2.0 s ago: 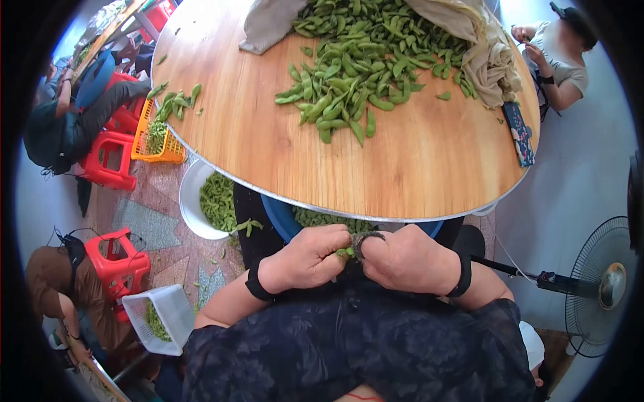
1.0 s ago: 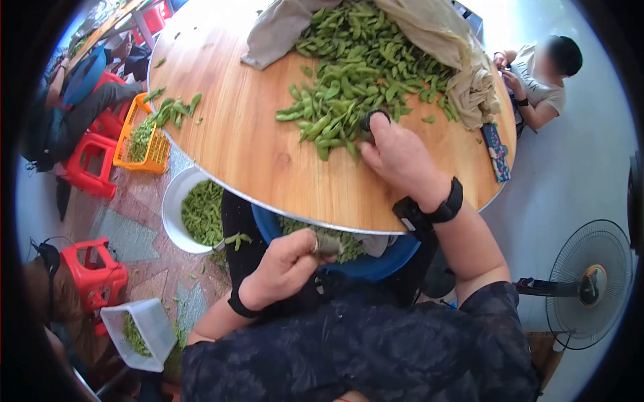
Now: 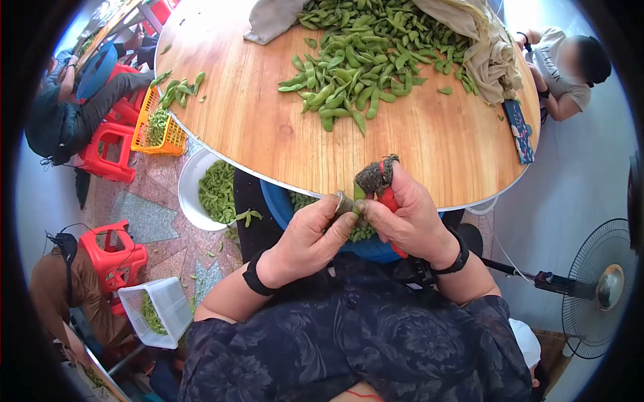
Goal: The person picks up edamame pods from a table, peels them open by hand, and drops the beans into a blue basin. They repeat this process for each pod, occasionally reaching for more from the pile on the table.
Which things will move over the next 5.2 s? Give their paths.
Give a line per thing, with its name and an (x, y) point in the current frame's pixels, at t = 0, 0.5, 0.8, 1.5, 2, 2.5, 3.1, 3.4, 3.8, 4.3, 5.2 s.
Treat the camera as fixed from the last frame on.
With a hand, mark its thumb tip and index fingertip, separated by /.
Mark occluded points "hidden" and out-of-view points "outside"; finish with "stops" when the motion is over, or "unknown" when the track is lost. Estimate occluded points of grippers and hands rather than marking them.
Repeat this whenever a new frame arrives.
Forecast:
red-handled small knife: (390, 209) (398, 216) (394, 211) (392, 225) (396, 254) (388, 237) (383, 189) (380, 164) (376, 137) (382, 191) (379, 206)
green edamame pod: (359, 194) (359, 215) (363, 214) (368, 223) (364, 226) (352, 226) (354, 223) (334, 213) hidden hidden hidden
green edamame pod: (359, 121) (359, 121) (359, 121) (359, 121) (359, 121) (359, 121) (359, 121) (359, 121) (364, 135) (347, 201) (355, 211)
left hand: (353, 218)/(351, 221) (344, 205)/(354, 230) (360, 219)/(354, 226) (353, 232)/(346, 232) (364, 244)/(345, 239) (347, 234)/(352, 249) (357, 238)/(353, 227) (329, 226)/(331, 217) (228, 210)/(198, 193) (343, 214)/(342, 217) (344, 215)/(337, 216)
right hand: (364, 205)/(364, 189) (376, 217)/(368, 199) (377, 212)/(378, 195) (380, 225)/(375, 217) (378, 222)/(368, 220) (364, 229)/(365, 219) (361, 229)/(379, 221) (372, 151)/(383, 140) (370, 136)/(365, 119) (371, 195)/(361, 178) (366, 213)/(369, 200)

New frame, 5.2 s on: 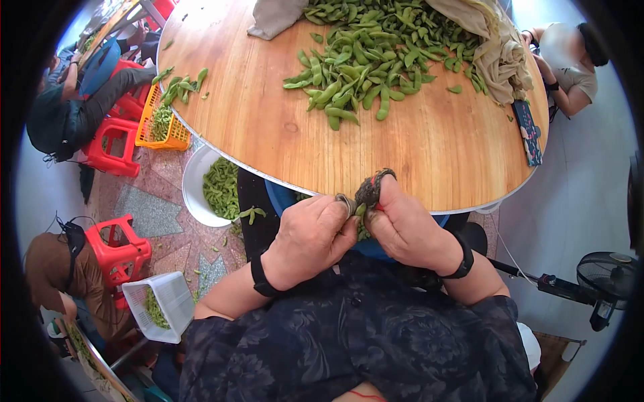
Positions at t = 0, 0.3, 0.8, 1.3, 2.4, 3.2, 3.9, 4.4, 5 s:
red-handled small knife: (385, 209) (384, 214) hidden hidden (404, 231) (387, 251) (389, 247) (390, 245) (409, 238)
green edamame pod: (360, 212) (362, 216) (364, 226) (238, 188) hidden hidden hidden hidden hidden
green edamame pod: hidden hidden hidden hidden (368, 209) (358, 224) (357, 244) (354, 241) (376, 238)
left hand: (350, 217)/(342, 219) (349, 224)/(342, 223) (359, 220)/(350, 226) (235, 197)/(232, 186) (360, 228)/(348, 226) (357, 239)/(342, 230) (352, 259)/(337, 258) (341, 245)/(334, 248) (355, 241)/(363, 234)
right hand: (372, 216)/(376, 202) (376, 219)/(373, 205) (377, 234)/(373, 219) (399, 120)/(408, 102) (390, 214)/(380, 211) (368, 221)/(358, 224) (366, 247)/(377, 233) (376, 245)/(384, 235) (392, 234)/(398, 218)

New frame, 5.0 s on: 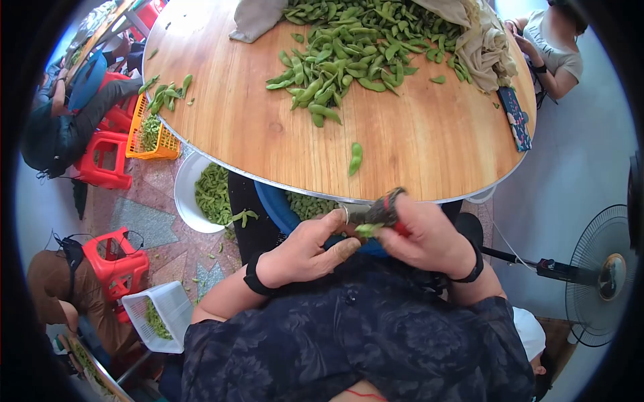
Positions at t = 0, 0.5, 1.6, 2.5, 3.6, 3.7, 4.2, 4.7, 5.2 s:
red-handled small knife: (399, 229) (366, 153) hidden (375, 261) (356, 165) (362, 176) (388, 228) (381, 227) (396, 260)
green edamame pod: (355, 158) (358, 161) (358, 214) (339, 220) hidden hidden hidden hidden hidden
green edamame pod: (325, 112) (325, 112) (325, 112) (325, 112) (322, 152) (322, 183) (346, 203) (356, 222) (356, 227)
left hand: (346, 236)/(354, 229) (205, 220)/(180, 200) (344, 230)/(345, 229) (328, 208)/(329, 236) (277, 209)/(294, 189) (317, 197)/(341, 180) (339, 219)/(345, 228) (344, 230)/(333, 238) (361, 248)/(346, 237)
right hand: (382, 226)/(387, 209) (358, 155)/(356, 134) (374, 217)/(366, 212) (355, 220)/(347, 216) (331, 166)/(334, 140) (334, 203)/(334, 176) (371, 217)/(362, 206) (369, 226)/(369, 215) (367, 223)/(358, 228)

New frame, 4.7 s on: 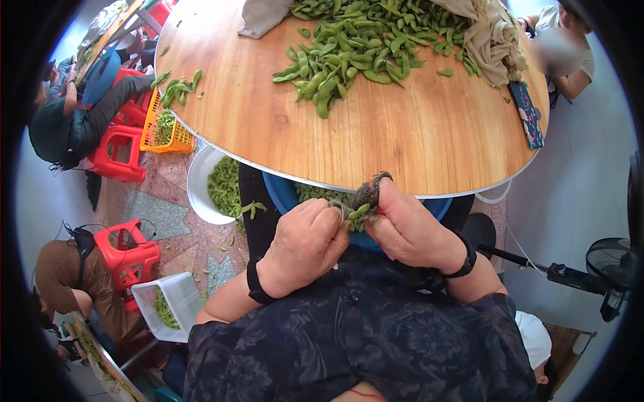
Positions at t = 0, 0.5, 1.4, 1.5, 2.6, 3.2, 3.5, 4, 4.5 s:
red-handled small knife: (382, 219) (395, 253) hidden hidden (425, 153) (425, 192) (425, 207) (417, 216) (422, 245)
green edamame pod: (358, 213) (358, 218) (347, 232) (335, 230) hidden hidden hidden hidden hidden
green edamame pod: hidden hidden hidden hidden (373, 109) (384, 152) (387, 171) (383, 202) (382, 212)
left hand: (345, 220)/(333, 228) (360, 239)/(345, 227) (338, 236)/(318, 243) (325, 235)/(305, 242) (338, 162)/(337, 146) (378, 168)/(375, 165) (380, 188)/(375, 179) (373, 211)/(366, 211) (372, 217)/(384, 223)
right hand: (371, 217)/(371, 206) (366, 213)/(358, 218) (363, 223)/(374, 216) (369, 220)/(378, 213) (392, 95)/(389, 93) (402, 148)/(393, 139) (412, 177)/(395, 167) (403, 205)/(389, 196) (405, 218)/(387, 210)

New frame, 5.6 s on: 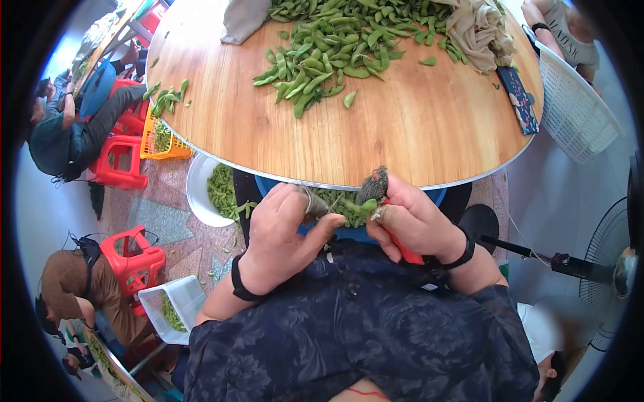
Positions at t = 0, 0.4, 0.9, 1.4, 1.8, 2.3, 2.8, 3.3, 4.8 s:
red-handled small knife: (399, 241) (398, 251) (398, 262) (396, 241) (379, 212) (378, 224) (389, 221) (435, 227) (391, 150)
green edamame pod: (359, 207) (353, 215) (345, 225) (349, 211) (342, 199) (348, 217) (351, 217) (400, 219) (251, 213)
left hand: (337, 215)/(315, 207) (351, 235)/(326, 229) (342, 234)/(327, 230) (322, 230)/(330, 240) (326, 217)/(343, 211) (349, 233)/(339, 228) (341, 227)/(337, 219) (388, 228)/(388, 229) (247, 198)/(262, 184)
right hand: (375, 217)/(359, 216) (352, 245)/(361, 229) (356, 228)/(353, 230) (373, 208)/(361, 208) (359, 209)/(362, 197) (359, 227)/(367, 214) (365, 225)/(371, 213) (411, 218)/(407, 212) (364, 158)/(362, 143)

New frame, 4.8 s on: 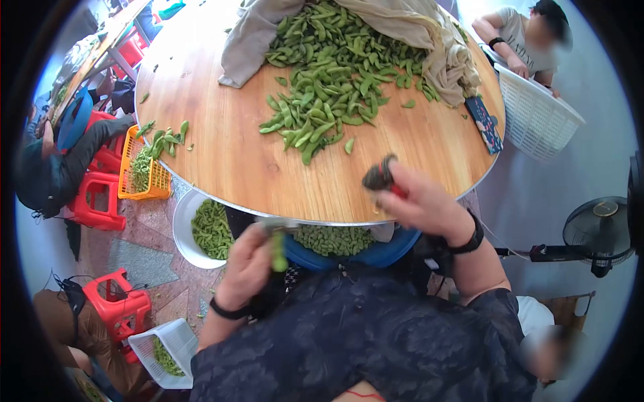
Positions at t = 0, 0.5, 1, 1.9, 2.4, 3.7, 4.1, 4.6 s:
red-handled small knife: (397, 190) (383, 200) (369, 210) (363, 183) (361, 169) (368, 222) (375, 237) (378, 239)
small green edamame pod: (349, 146) (348, 176) (343, 211) (350, 247) (213, 215) hidden hidden hidden
green edamame pod: hidden hidden hidden hidden hidden (340, 221) (354, 237) (353, 237)
left hand: (272, 240)/(285, 226) (282, 236)/(291, 228) (337, 217)/(336, 227) (349, 236)/(345, 247) (213, 236)/(207, 221) (336, 237)/(332, 240) (342, 245)/(334, 243) (341, 249)/(332, 248)
right hand: (377, 199)/(373, 186) (358, 180)/(358, 166) (366, 213)/(359, 206) (364, 239)/(357, 231) (360, 175)/(362, 165) (362, 225)/(357, 222) (368, 239)/(365, 236) (372, 239)/(367, 238)

